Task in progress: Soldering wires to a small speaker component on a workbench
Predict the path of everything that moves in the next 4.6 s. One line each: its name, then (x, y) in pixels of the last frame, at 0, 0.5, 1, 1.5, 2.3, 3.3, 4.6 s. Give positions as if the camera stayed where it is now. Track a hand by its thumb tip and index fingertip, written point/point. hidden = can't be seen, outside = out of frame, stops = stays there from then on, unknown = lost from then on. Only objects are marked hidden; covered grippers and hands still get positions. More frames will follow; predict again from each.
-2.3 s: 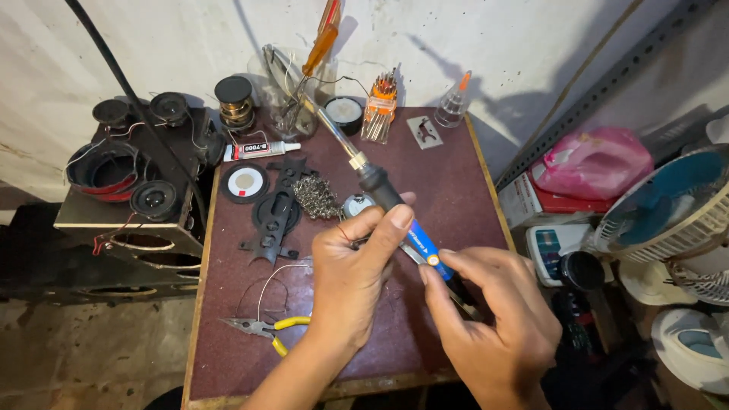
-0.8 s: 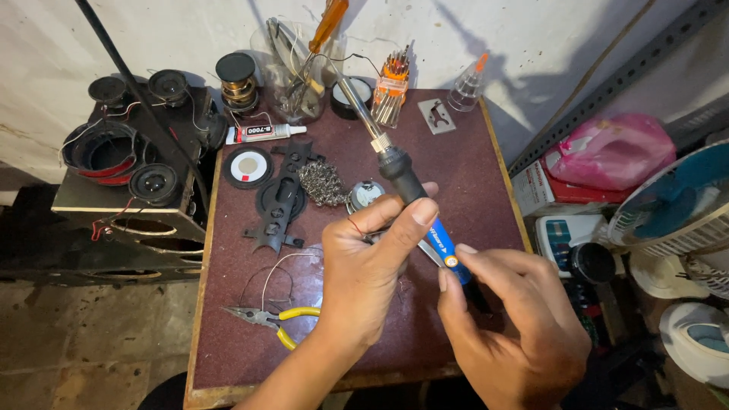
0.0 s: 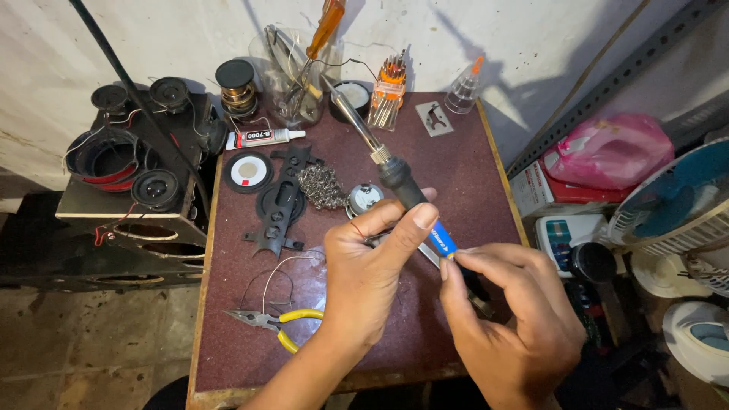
blue and black soldering iron: (411, 196) (408, 194) (409, 195) (409, 196) (408, 194) (433, 213) (486, 195)
short thin wire: (364, 237) (365, 235) (366, 236) (366, 236) (366, 236) (392, 253) (309, 205)
left hand: (431, 212)/(434, 196) (428, 207)/(433, 214) (427, 208)/(433, 200) (427, 209)/(434, 213) (426, 206)/(433, 200) (456, 228)/(458, 223) (314, 212)/(304, 166)
right hand: (453, 253)/(461, 253) (454, 252)/(465, 246) (456, 250)/(467, 250) (456, 248)/(465, 249) (455, 248)/(465, 245) (488, 244)/(458, 217) (520, 185)/(501, 186)

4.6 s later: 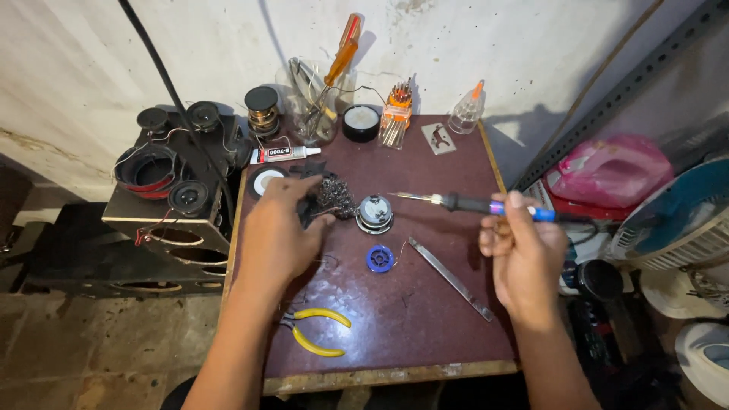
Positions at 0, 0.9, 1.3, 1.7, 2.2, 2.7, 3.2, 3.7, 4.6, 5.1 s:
blue and black soldering iron: (484, 206) (495, 192) (472, 202) (523, 186) (498, 201) (478, 203) (481, 202) (500, 195) (486, 200) (473, 202)
steel wool ball: (334, 196) (346, 201) (357, 214) (353, 196) (360, 201) (359, 202) (365, 207) (355, 200) (355, 201) (363, 206)
short thin wire: (323, 213) (316, 224) (323, 231) hidden hidden hidden hidden hidden hidden hidden
left hand: (328, 220)/(320, 178) (337, 217)/(335, 188) (349, 226)/(346, 197) (345, 214)/(328, 207) (359, 227)/(329, 211) (349, 217)/(334, 198) (355, 221)/(339, 200) (342, 213)/(329, 197) (344, 214)/(331, 200) (353, 220)/(339, 201)
right hand: (514, 197)/(498, 198) (542, 171)/(516, 177) (506, 179)/(491, 187) (573, 166)/(543, 180) (545, 185)/(532, 195) (519, 186)/(506, 191) (524, 182)/(510, 191) (545, 173)/(517, 187) (528, 178)/(511, 189) (511, 181)/(495, 190)

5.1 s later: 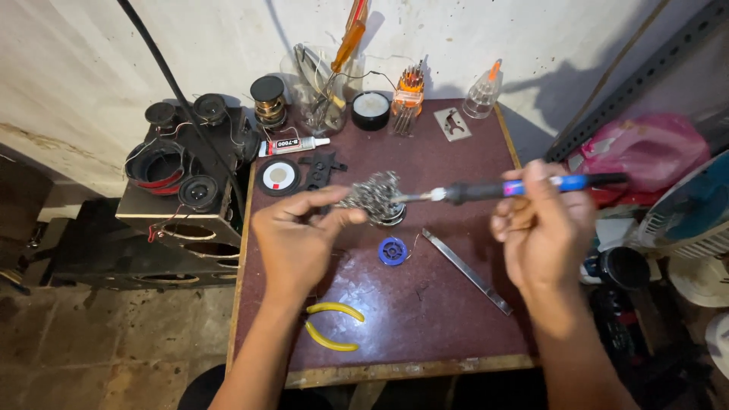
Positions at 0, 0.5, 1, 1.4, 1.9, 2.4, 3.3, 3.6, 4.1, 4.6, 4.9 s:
blue and black soldering iron: (492, 191) (517, 178) (432, 117) (418, 111) (512, 157) (543, 209) (549, 212) (557, 216) (557, 215) (544, 220) (535, 239)
steel wool ball: (375, 197) (353, 182) (346, 180) stops
short thin wire: hidden hidden hidden hidden hidden hidden hidden hidden hidden (344, 207) (369, 231)
left hand: (365, 212)/(350, 194) (360, 198)/(333, 178) (357, 196)/(325, 161) (360, 195)/(320, 155) (307, 206)/(307, 159) (347, 214)/(359, 180) (346, 126)/(351, 124) (355, 125)/(351, 116) (351, 118)/(354, 118) (360, 202)/(369, 202) (388, 231)/(389, 228)
right hand: (533, 168)/(516, 179) (561, 156)/(537, 163) (440, 113)/(443, 109) (422, 108)/(426, 105) (557, 150)/(530, 149) (591, 206)/(565, 202) (597, 213)/(572, 210) (607, 215)/(577, 210) (607, 215)/(576, 212) (588, 214)/(561, 215) (569, 228)/(553, 231)

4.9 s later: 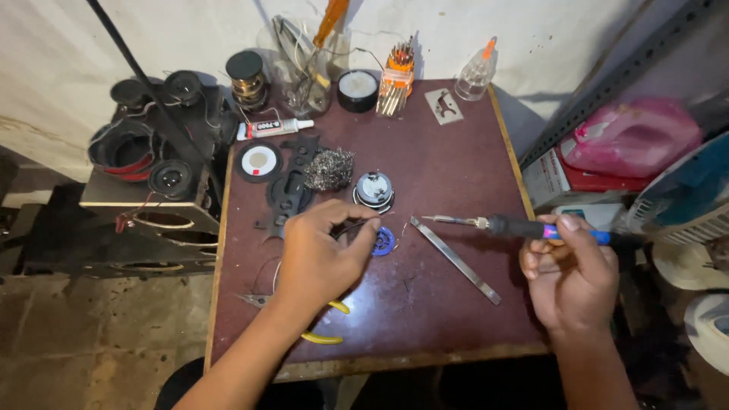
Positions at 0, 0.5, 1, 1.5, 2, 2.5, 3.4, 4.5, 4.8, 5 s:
blue and black soldering iron: (527, 229) (516, 234) (509, 235) (507, 234) (512, 239) (507, 257) (504, 254) (502, 259) stops
short thin wire: (354, 222) (370, 230) (370, 229) (371, 230) (371, 231) stops
left hand: (374, 222)/(375, 219) (383, 228)/(388, 226) (384, 230)/(389, 228) (384, 230)/(390, 229) (384, 231)/(390, 230) (384, 232)/(390, 230) (385, 235)/(390, 233) stops
right hand: (563, 218)/(546, 221) (547, 225)/(528, 227) (541, 225)/(526, 229) (540, 226)/(528, 229) (549, 236)/(533, 236) (544, 256)/(526, 255) (540, 256)/(526, 253) (539, 263)/(520, 260) stops

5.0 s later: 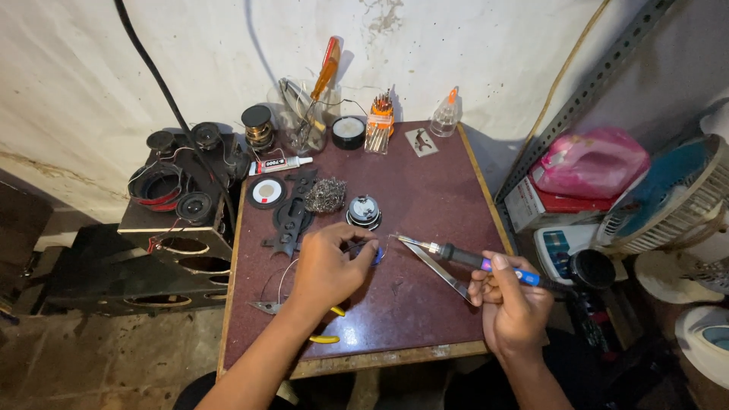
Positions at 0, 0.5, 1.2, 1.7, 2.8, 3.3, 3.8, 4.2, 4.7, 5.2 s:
right hand: (498, 258)/(485, 258) (496, 257)/(482, 257) (495, 258)/(484, 258) (497, 257)/(485, 256) (498, 271)/(488, 265) (492, 277)/(480, 269) (491, 275)/(480, 269) (493, 274)/(481, 269) (492, 265)/(482, 263) (490, 267)/(479, 265)

